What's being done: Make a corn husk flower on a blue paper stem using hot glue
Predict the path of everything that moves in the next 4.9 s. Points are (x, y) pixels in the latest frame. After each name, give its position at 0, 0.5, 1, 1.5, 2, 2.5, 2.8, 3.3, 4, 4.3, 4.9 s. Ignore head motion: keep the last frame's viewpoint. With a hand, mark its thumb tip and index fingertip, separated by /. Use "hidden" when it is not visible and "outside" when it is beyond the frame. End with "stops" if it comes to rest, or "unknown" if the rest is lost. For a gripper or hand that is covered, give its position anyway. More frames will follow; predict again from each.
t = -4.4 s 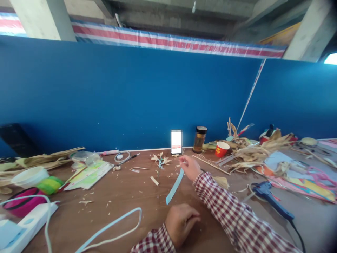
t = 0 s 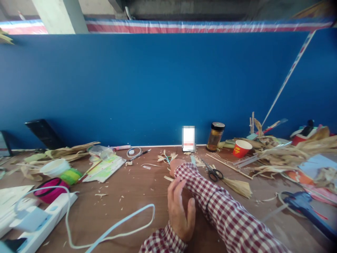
corn husk flower with blue stem: (167, 157) (164, 151) (160, 152) stops
small corn husk piece: (168, 179) (168, 179) (168, 179) (170, 172) (182, 187) (181, 181) (183, 182) (184, 182) (183, 179) (184, 180) (191, 183)
small corn husk piece: hidden hidden hidden hidden hidden hidden hidden hidden (210, 146) (191, 179) (191, 183)
left hand: (189, 199)/(184, 181) (196, 207)/(193, 189) (193, 202)/(189, 184) (172, 182)/(168, 172) (179, 180)/(179, 179) (181, 180)/(179, 180) (183, 180)/(181, 180) (186, 182)/(181, 179) (184, 181)/(182, 181) (187, 183)/(185, 182) (191, 188)/(189, 186)
right hand: (172, 172)/(171, 170) (167, 161)/(167, 162) (166, 170)/(166, 171) (172, 174)/(171, 176) (179, 186)/(179, 187) (205, 164)/(204, 166) (200, 160)/(200, 162) (201, 160)/(200, 162) (210, 149)/(209, 151) (191, 180)/(192, 181) (190, 189)/(193, 189)

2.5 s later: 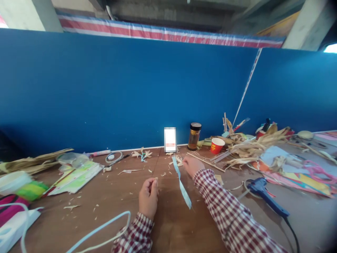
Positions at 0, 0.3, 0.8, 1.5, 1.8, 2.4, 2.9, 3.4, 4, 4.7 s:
small corn husk piece: (156, 181) (158, 181) (160, 181) (159, 179) (160, 179) (165, 181) (165, 182) (165, 182) (164, 183) (167, 184)
small corn husk piece: hidden hidden hidden (186, 145) (166, 178) (166, 181) (165, 183) (165, 183) (167, 186) hidden
left hand: (158, 180)/(158, 181) (159, 180)/(159, 180) (162, 182)/(160, 179) (161, 181)/(160, 181) (164, 183)/(163, 181) (167, 186)/(167, 185) (166, 186)/(167, 187) (167, 186)/(167, 186) (166, 185)/(165, 185) (169, 186)/(168, 187)
right hand: (183, 162)/(183, 165) (180, 159)/(180, 161) (181, 160)/(180, 161) (187, 148)/(186, 150) (168, 179)/(169, 180) (166, 188)/(170, 188) (167, 186)/(169, 187) (166, 189)/(168, 189) (170, 184)/(171, 187) (194, 159)/(193, 155)

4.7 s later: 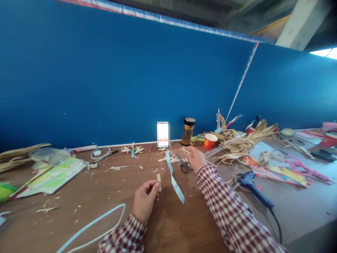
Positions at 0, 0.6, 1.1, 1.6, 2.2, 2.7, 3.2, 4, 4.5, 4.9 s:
small corn husk piece: (159, 181) (156, 182) (158, 181) (158, 181) (157, 181) (154, 180) (154, 176) (155, 184) (155, 183) (163, 182)
thin wooden stick: (189, 153) (189, 153) (189, 153) (188, 154) (187, 157) (168, 176) (168, 182) (174, 184) (174, 182) (184, 172)
right hand: (187, 155)/(186, 151) (179, 158)/(178, 157) (177, 162)/(176, 164) unknown

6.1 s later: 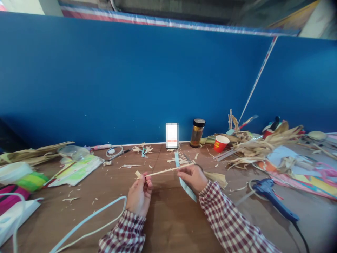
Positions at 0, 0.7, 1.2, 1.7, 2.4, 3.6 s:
small corn husk piece: (138, 174) (135, 175) (137, 175) (135, 175) (128, 177) (127, 178)
thin wooden stick: (165, 171) (162, 170) (163, 170) (162, 170) (153, 167) (153, 166)
left hand: (144, 177)/(147, 173) (141, 177)/(144, 174) (142, 177)/(145, 174) (142, 177)/(145, 174) (135, 176)/(138, 173) (135, 177)/(137, 173)
right hand: (178, 173)/(177, 171) (206, 154)/(205, 144) (212, 150)/(207, 148) (189, 165)/(186, 165) (205, 155)/(209, 145) (202, 154)/(200, 156)

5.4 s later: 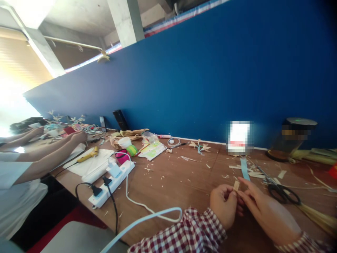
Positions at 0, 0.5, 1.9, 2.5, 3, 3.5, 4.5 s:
small corn husk piece: (236, 186) (237, 189) (237, 193) (232, 181) (237, 183) (237, 182) (240, 188)
thin wooden stick: (274, 212) (275, 211) (278, 212) (290, 211) (279, 204) (278, 214) (292, 219)
left hand: (240, 189)/(240, 194) (243, 189)/(243, 195) (240, 192)/(241, 199) (237, 186)/(234, 185) (240, 189)/(235, 188) (241, 189)/(238, 192) (243, 191)/(240, 197)
right hand: (242, 192)/(239, 178) (242, 192)/(239, 189) (244, 190)/(241, 189) (252, 186)/(246, 184) (252, 189)/(242, 185) (247, 191)/(243, 189) (250, 187)/(241, 182)

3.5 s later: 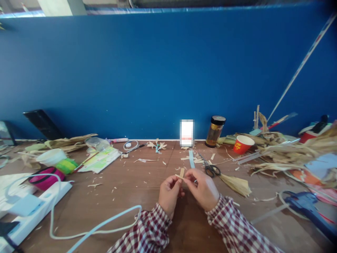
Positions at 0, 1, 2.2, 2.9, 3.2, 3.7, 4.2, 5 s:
small corn husk piece: (182, 174) (184, 178) (183, 182) (186, 177) (189, 179) (185, 178) (174, 174) (182, 181)
thin wooden stick: (205, 190) (213, 190) (207, 191) (204, 190) (219, 187) (210, 185) (205, 185) (206, 188)
left hand: (184, 179)/(183, 181) (185, 180)/(184, 185) (186, 181)/(185, 186) (187, 182)/(185, 185) (188, 184)/(186, 188) (185, 181)/(183, 184) (180, 175)/(178, 176) (186, 181)/(187, 186)
right hand: (188, 179)/(186, 178) (191, 174)/(185, 172) (186, 179)/(181, 181) (186, 179)/(182, 170) (197, 170)/(192, 165) (191, 174)/(186, 171) (190, 175)/(186, 174) (186, 179)/(183, 181)

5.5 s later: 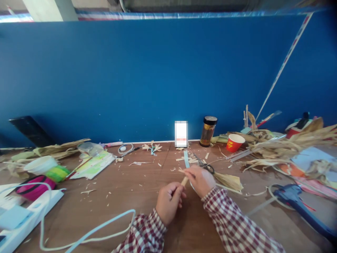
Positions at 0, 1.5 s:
small corn husk piece: (184, 181) (175, 173)
thin wooden stick: (210, 182) (203, 189)
left hand: (184, 187)/(187, 194) (176, 179)/(178, 182)
right hand: (188, 171)/(185, 172) (180, 182)/(176, 183)

